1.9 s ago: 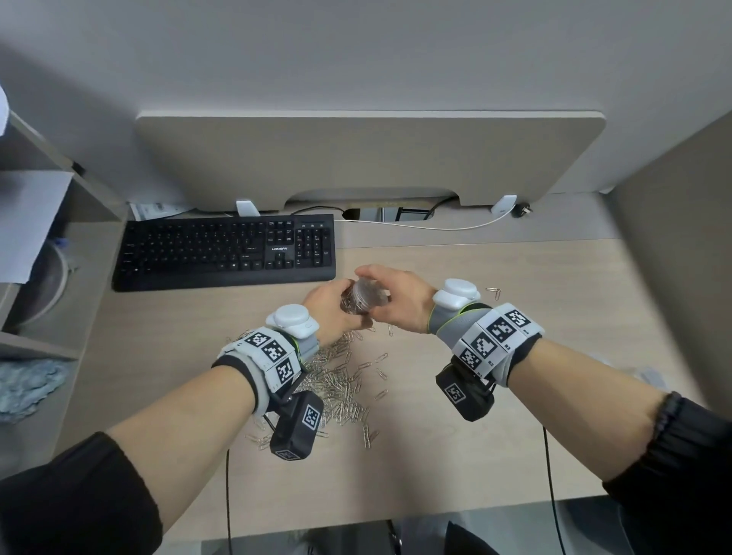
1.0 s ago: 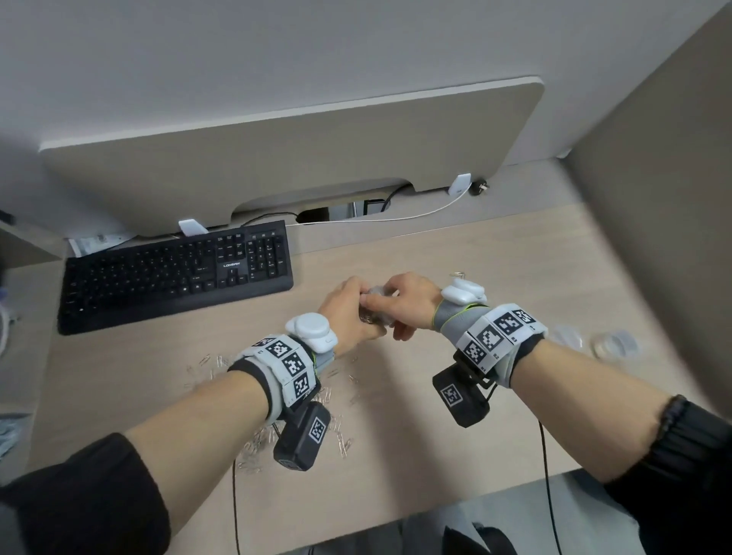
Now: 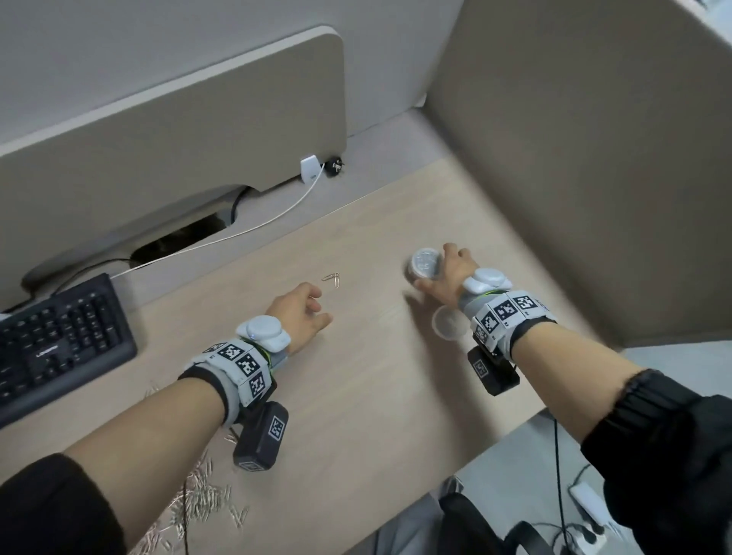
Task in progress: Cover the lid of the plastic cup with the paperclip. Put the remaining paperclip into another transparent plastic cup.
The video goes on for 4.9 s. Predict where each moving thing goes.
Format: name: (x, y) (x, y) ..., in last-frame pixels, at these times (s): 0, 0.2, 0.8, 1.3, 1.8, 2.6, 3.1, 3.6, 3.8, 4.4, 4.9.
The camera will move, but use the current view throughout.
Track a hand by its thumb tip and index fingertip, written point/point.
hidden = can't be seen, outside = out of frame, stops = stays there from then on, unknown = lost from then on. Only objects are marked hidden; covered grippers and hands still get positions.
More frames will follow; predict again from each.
small clear plastic cup: (450, 323) (449, 327) (286, 366) (258, 368) (228, 357) (188, 363) (109, 427) (12, 529) (2, 539) (29, 550) (33, 553)
round clear plastic lid: (450, 320) (418, 326) (299, 346) (273, 350) (324, 315) (359, 327) stops
pile of silver paperclips: (197, 494) (197, 494) (197, 494) (197, 494) (197, 494) (197, 494) (197, 494) (140, 492) (133, 499) (140, 495) (141, 488)
left hand: (330, 313)/(320, 296) (328, 330)/(319, 311) (308, 389)/(287, 336) (280, 395)/(256, 355) (253, 379)/(226, 345) (215, 378)/(178, 356) (141, 436)/(99, 418) (57, 530)/(11, 519) (50, 546)/(2, 528) outside/(26, 533) outside/(29, 538)
right hand: (417, 285)/(446, 260) (428, 313)/(458, 296) (273, 348)/(302, 340) (251, 361)/(254, 346) (314, 329)/(323, 308) (319, 279)/(336, 266) (239, 353)/(241, 349) (150, 459)/(177, 406) (132, 506)/(146, 433) (154, 498)/(168, 439) (183, 473)/(163, 457)

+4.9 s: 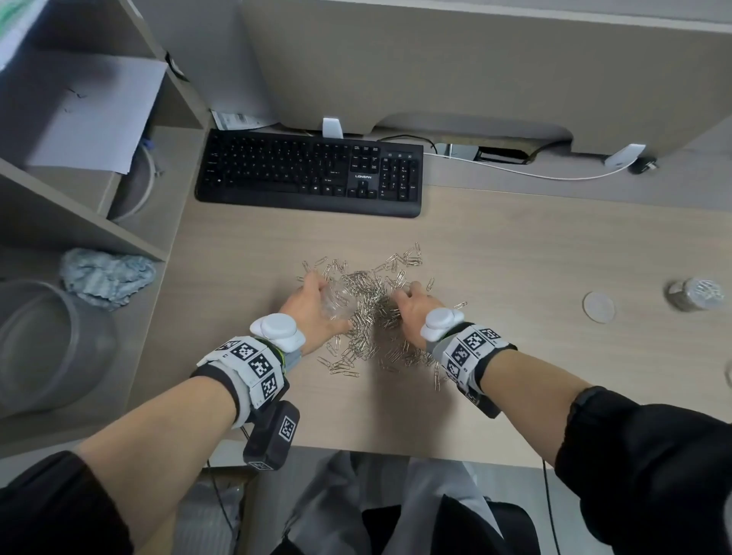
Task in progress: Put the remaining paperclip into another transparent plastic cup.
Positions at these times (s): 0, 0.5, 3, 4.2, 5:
small clear plastic cup: (337, 299) (368, 303) (313, 294) (305, 303) (358, 299)
pile of silver paperclips: (374, 311) (396, 318) (358, 314) (349, 314) (376, 327)
left hand: (352, 325)/(325, 288) (374, 326)/(369, 289) (322, 319)/(313, 284) (316, 324)/(300, 289) (364, 325)/(348, 282)
right hand: (416, 320)/(400, 300) (420, 305)/(419, 294) (422, 324)/(436, 330) (376, 327)/(367, 291) (386, 287)/(383, 273)

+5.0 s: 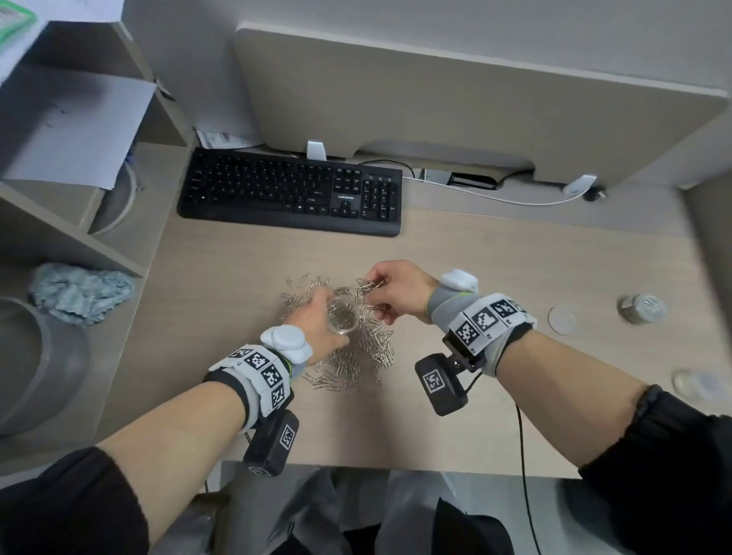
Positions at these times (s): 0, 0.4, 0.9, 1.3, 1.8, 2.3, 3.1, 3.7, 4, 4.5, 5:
small clear plastic cup: (342, 315) (346, 307) (338, 304) (333, 300) (301, 307) (289, 307) (301, 317) (343, 302) (343, 301) (319, 311) (312, 322)
pile of silver paperclips: (360, 341) (359, 343) (346, 343) (346, 343) (346, 343) (333, 330) (347, 345) (357, 346) stops
left hand: (347, 339)/(332, 298) (361, 329)/(341, 290) (355, 325)/(337, 293) (351, 324)/(332, 286) (311, 328)/(295, 296) (301, 328)/(279, 297) (311, 339)/(293, 304) (357, 322)/(340, 283) (356, 325)/(340, 289) (331, 335)/(314, 299) (325, 347)/(306, 313)
right hand: (369, 303)/(367, 289) (359, 299)/(353, 291) (351, 288)/(334, 296) (359, 280)/(339, 284) (402, 285)/(406, 276) (337, 307)/(356, 279) (368, 320)/(358, 314) (356, 289)/(344, 290) (366, 279)/(347, 280) (443, 300)/(441, 300) (370, 313)/(385, 294)

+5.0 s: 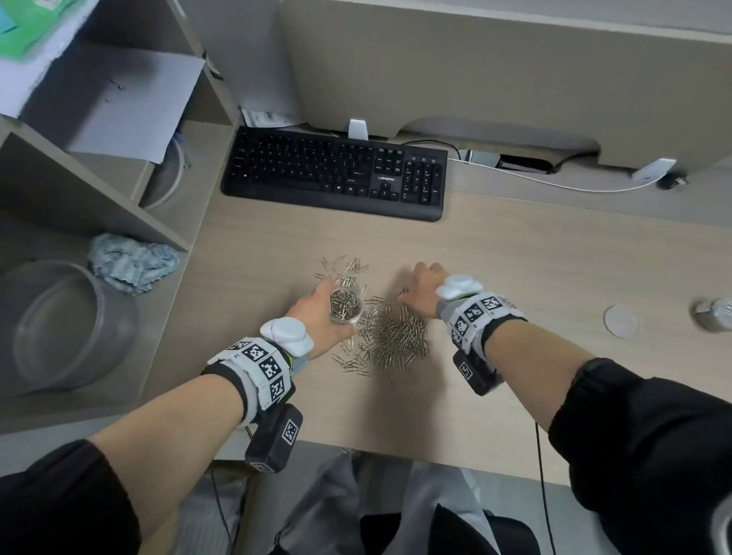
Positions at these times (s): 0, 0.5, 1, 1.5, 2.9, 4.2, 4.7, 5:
small clear plastic cup: (345, 304) (337, 305) (353, 302) (371, 290) (314, 307) (375, 289) (367, 290) (355, 291)
pile of silver paperclips: (389, 332) (372, 326) (385, 333) (388, 330) (353, 315) (384, 343) (375, 343) (375, 343)
left hand: (358, 330)/(339, 295) (347, 328)/(332, 294) (360, 326)/(346, 288) (382, 315)/(365, 285) (325, 332)/(306, 297) (389, 317)/(373, 283) (379, 313)/(361, 280) (366, 313)/(348, 279)
right hand: (405, 300)/(422, 281) (404, 326)/(396, 299) (410, 299)/(403, 294) (388, 278)/(371, 281) (378, 311)/(378, 298) (390, 276)/(377, 275) (380, 270)/(364, 272) (369, 273)/(360, 273)

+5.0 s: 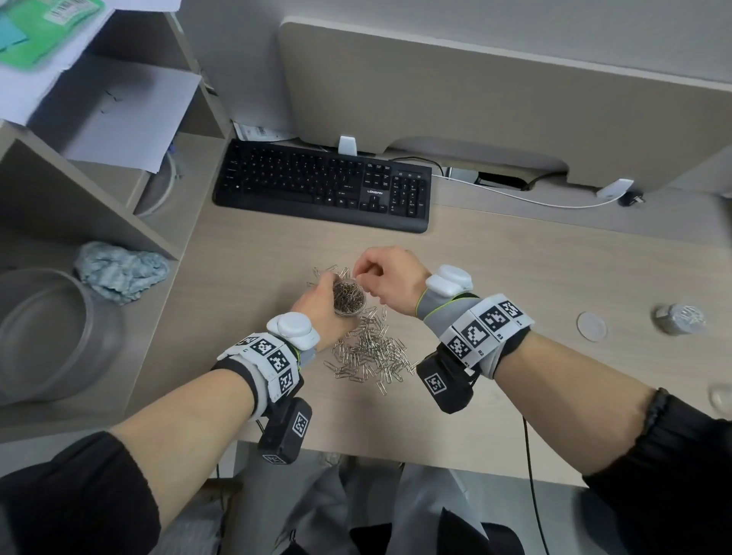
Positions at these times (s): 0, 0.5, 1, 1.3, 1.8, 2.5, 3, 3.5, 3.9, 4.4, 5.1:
small clear plastic cup: (348, 298) (338, 299) (327, 302) (320, 306) (305, 312) (321, 310) (341, 303) (337, 294) (317, 297) (294, 305) (334, 308)
pile of silver paperclips: (368, 349) (368, 349) (368, 349) (353, 337) (342, 329) (354, 322) (359, 330) (357, 328) (357, 328) (329, 305) (361, 329)
left hand: (359, 319)/(341, 286) (353, 320)/(335, 283) (338, 324)/(321, 288) (331, 329)/(315, 294) (318, 333)/(296, 303) (330, 331)/(314, 297) (349, 326)/(337, 294) (348, 317)/(330, 281) (330, 319)/(314, 286) (309, 329)/(288, 295) (341, 329)/(325, 291)
right hand: (362, 279)/(354, 280) (349, 302)/(341, 304) (401, 324)/(412, 333) (361, 326)/(377, 339) (369, 371)/(351, 311) (372, 306)/(371, 302) (354, 297)/(343, 292) (369, 277)/(359, 274) (406, 307)/(429, 298) (343, 331)/(347, 303) (386, 309)/(381, 302)

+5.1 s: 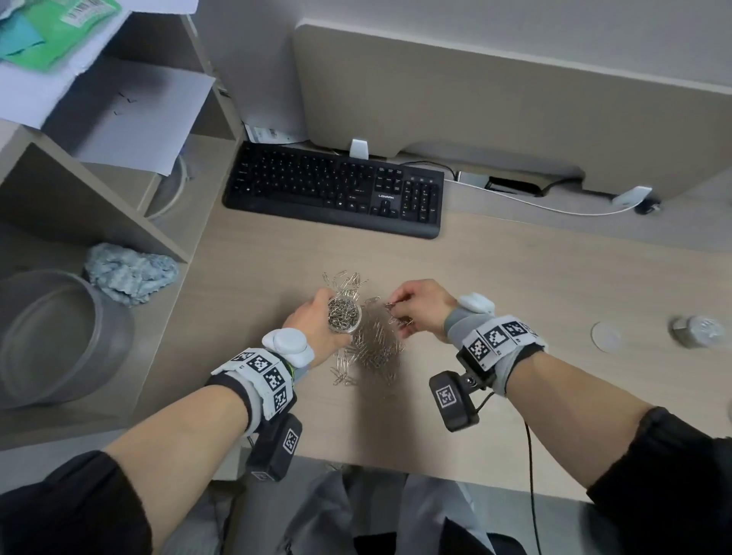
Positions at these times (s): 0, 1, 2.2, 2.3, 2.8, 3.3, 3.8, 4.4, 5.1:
small clear plastic cup: (343, 315) (367, 302) (341, 302) (331, 301) (317, 312) (337, 316) (390, 297) (454, 282) (523, 282)
pile of silver paperclips: (372, 338) (369, 349) (369, 349) (369, 349) (352, 330) (368, 351) (376, 358) stops
left hand: (350, 336)/(334, 297) (379, 325)/(361, 290) (353, 325)/(334, 288) (346, 324)/(322, 290) (327, 334)/(309, 300) (345, 337)/(328, 299) (400, 322)/(382, 282) (466, 307)/(448, 269) (533, 309)/(519, 267)
right hand: (396, 317)/(392, 310) (381, 284)/(366, 287) (380, 291)/(393, 300) (377, 319)/(396, 312) (383, 346)/(370, 325) (387, 310)/(382, 303) (405, 279)/(395, 280) (470, 268)/(461, 267) (568, 267)/(570, 264)

